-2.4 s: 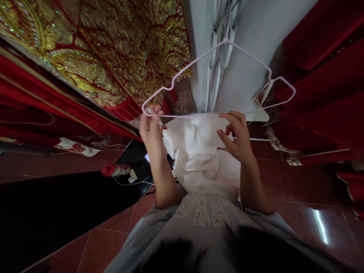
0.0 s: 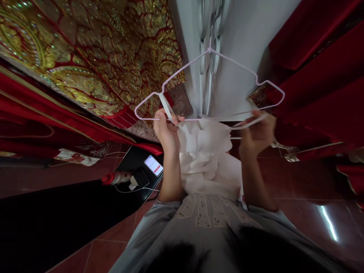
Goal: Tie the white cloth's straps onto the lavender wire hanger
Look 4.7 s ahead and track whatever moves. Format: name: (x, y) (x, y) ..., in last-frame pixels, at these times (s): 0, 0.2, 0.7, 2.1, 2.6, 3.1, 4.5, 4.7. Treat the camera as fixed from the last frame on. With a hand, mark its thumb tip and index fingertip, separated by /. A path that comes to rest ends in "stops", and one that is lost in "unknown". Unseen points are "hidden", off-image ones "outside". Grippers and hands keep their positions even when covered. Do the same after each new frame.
left hand: (159, 105)/(169, 115) (156, 103)/(164, 113) (163, 105)/(166, 115) (169, 112)/(169, 118) (173, 113)/(171, 117) (175, 115)/(174, 117) (152, 103)/(151, 99) (158, 111)/(157, 114)
right hand: (245, 123)/(255, 110) (277, 99)/(286, 91) (227, 118)/(232, 105) (240, 113)/(239, 108) (259, 105)/(298, 76) (235, 124)/(237, 108) (220, 129)/(225, 118) (219, 131)/(224, 116)

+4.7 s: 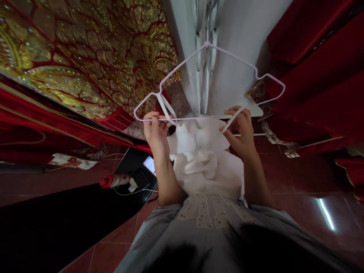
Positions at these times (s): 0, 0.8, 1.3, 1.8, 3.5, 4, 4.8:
left hand: (154, 113)/(153, 115) (152, 115)/(149, 120) (156, 116)/(153, 121) (177, 126)/(179, 124) (172, 117)/(174, 122) (139, 109)/(136, 104) (158, 112)/(166, 119)
right hand: (218, 131)/(223, 115) (249, 112)/(262, 83) (219, 127)/(216, 104) (207, 129)/(205, 114) (220, 121)/(216, 108) (223, 128)/(220, 115) (280, 104)/(275, 103)

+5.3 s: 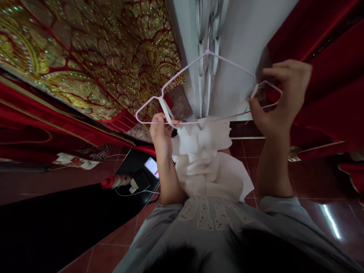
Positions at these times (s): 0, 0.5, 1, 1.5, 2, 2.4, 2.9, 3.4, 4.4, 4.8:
left hand: (160, 113)/(165, 119) (177, 127)/(183, 129) (137, 124)/(142, 123) (163, 118)/(169, 126) (161, 117)/(168, 126) (175, 121)/(176, 124) (159, 114)/(150, 104) (158, 114)/(164, 119) (163, 117)/(168, 124) (156, 129)/(168, 122)
right hand: (246, 101)/(257, 82) (212, 133)/(211, 120) (214, 134)/(212, 120) (251, 108)/(248, 108) (282, 88)/(300, 74) (229, 128)/(228, 115) (244, 125)/(227, 116) (225, 134)/(223, 118) (213, 135)/(212, 120) (213, 130)/(212, 119)

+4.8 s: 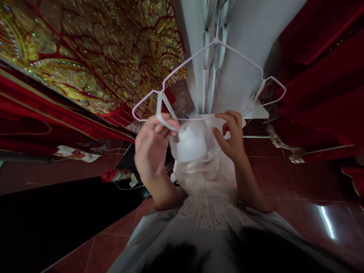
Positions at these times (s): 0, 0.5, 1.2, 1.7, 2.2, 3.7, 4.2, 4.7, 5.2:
white cloth with straps: (203, 154) (200, 154) (206, 156) (209, 156) (205, 156) (211, 156) (208, 155) (203, 155) (209, 157)
left hand: (154, 126)/(168, 119) (157, 116)/(161, 117) (157, 112)/(159, 119) (168, 116)/(168, 119) (146, 115)/(139, 106) (169, 111)/(166, 112) (185, 123)/(184, 119) (135, 118)/(137, 109) (166, 114)/(168, 119)
right hand: (215, 129)/(215, 117) (216, 131)/(215, 118) (279, 88)/(292, 69) (233, 125)/(240, 105) (225, 131)/(237, 102) (254, 96)/(268, 79) (217, 128)/(216, 115) (220, 135)/(218, 118) (267, 106)/(269, 97)

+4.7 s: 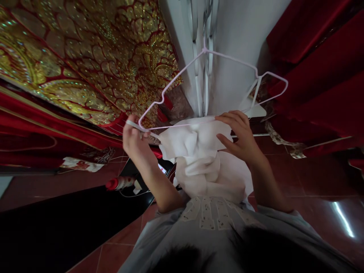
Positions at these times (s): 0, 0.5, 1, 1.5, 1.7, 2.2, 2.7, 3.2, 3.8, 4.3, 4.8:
lavender wire hanger: (209, 87) (202, 88) (204, 87) (208, 86) (211, 87) (212, 88) (211, 87) (207, 88) (210, 87) (204, 88) (205, 89)
white cloth with straps: (201, 156) (208, 158) (210, 154) (208, 156) (205, 157) (206, 158) (209, 157) (209, 156) (208, 156) (203, 158) (200, 155)
left hand: (135, 125)/(136, 117) (163, 120)/(166, 124) (163, 120)/(166, 124) (173, 123)/(173, 122) (147, 130)/(145, 124) (159, 103)/(161, 105) (175, 119)/(171, 120) (170, 119)/(166, 119) (173, 119)/(168, 119) (178, 128)/(180, 128) (135, 123)/(133, 117)
right hand: (217, 136)/(213, 120) (260, 105)/(261, 96) (263, 96)/(292, 67) (227, 126)/(220, 115) (238, 124)/(225, 116) (231, 127)/(224, 128) (248, 120)/(267, 102) (237, 103)/(248, 88) (226, 120)/(225, 102) (210, 126)/(207, 119) (213, 128)/(209, 120)

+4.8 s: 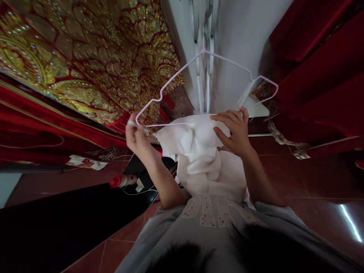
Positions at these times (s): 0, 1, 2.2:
white cloth with straps: (201, 154) (209, 153) (207, 156)
left hand: (138, 123)/(136, 116) (168, 120)/(170, 125) (161, 102)/(157, 101)

